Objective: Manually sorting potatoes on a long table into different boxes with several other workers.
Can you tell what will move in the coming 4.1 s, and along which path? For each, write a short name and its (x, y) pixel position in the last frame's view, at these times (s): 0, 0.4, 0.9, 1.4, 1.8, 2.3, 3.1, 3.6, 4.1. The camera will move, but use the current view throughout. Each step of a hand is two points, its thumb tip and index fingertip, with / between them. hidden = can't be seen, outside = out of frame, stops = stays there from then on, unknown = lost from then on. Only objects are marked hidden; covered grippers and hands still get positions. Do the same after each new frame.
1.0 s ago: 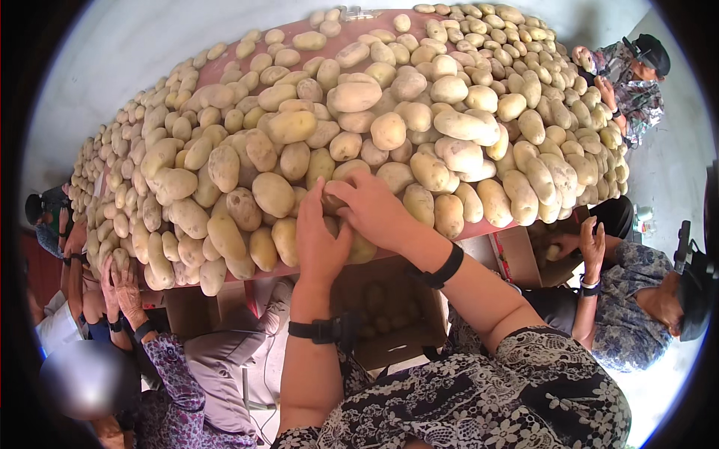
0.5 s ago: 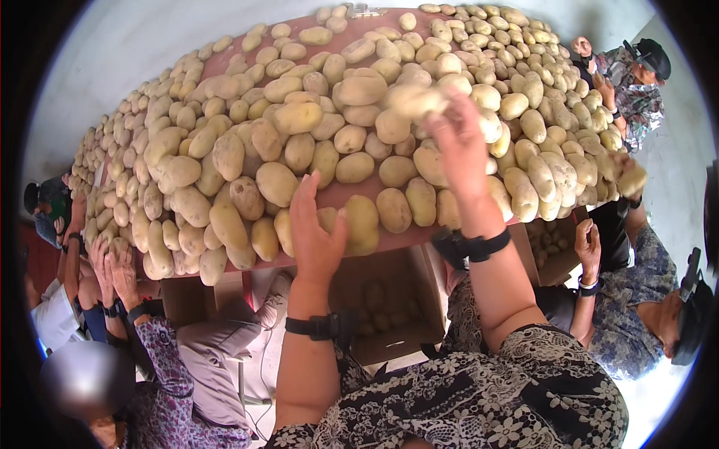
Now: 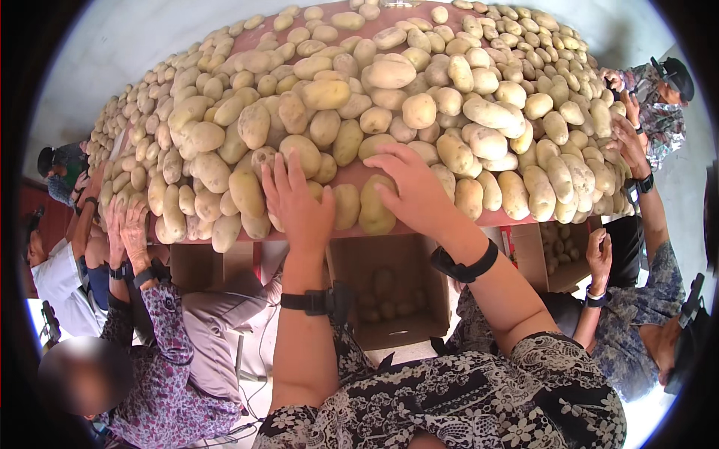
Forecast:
large oval yellow potato: (300, 155) (333, 149) (353, 163) stops
left hand: (316, 189)/(293, 154) (330, 185)/(316, 157) (347, 191)/(344, 165) (311, 251)/(374, 207) (338, 368)/(320, 333) (297, 367)/(291, 368) (327, 408)/(327, 406) (300, 413)/(295, 410) (315, 415)/(311, 416)
right hand: (380, 188)/(372, 162) (363, 188)/(356, 143) (377, 178)/(370, 135) (343, 337)/(313, 303) (483, 309)/(484, 287) (479, 284)/(483, 277) (488, 332)/(493, 329) (406, 335)/(402, 319) (386, 324)/(380, 312)

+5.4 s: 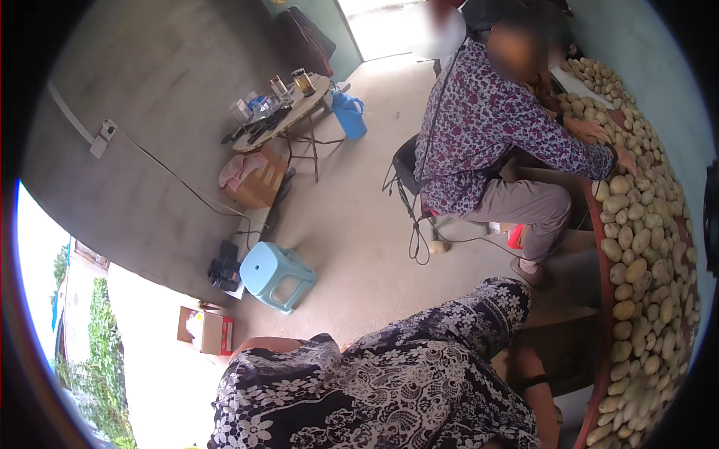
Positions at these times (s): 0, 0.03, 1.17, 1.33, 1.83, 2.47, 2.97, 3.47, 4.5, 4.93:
open cardboard box with potatoes: (554, 354) (556, 352) (552, 361) (561, 353) (564, 341) (564, 341) (564, 341) hidden hidden hidden
left hand: (331, 304)/(328, 310) (332, 301)/(329, 307) (495, 336)/(497, 335) (392, 312)/(402, 309) (458, 285)/(495, 294) (440, 295)/(462, 318) (419, 322)/(430, 320) (294, 368)/(290, 356) (252, 279)/(260, 282) (237, 203)/(244, 209)
right hand: (505, 360)/(509, 354) (504, 361)/(506, 356) (548, 372)/(554, 368) (558, 380)/(567, 376) (526, 385)/(543, 361) (514, 396)/(518, 381) (551, 332)/(546, 322) (573, 217)/(559, 219) (374, 174)/(376, 184) (330, 120)/(336, 129)

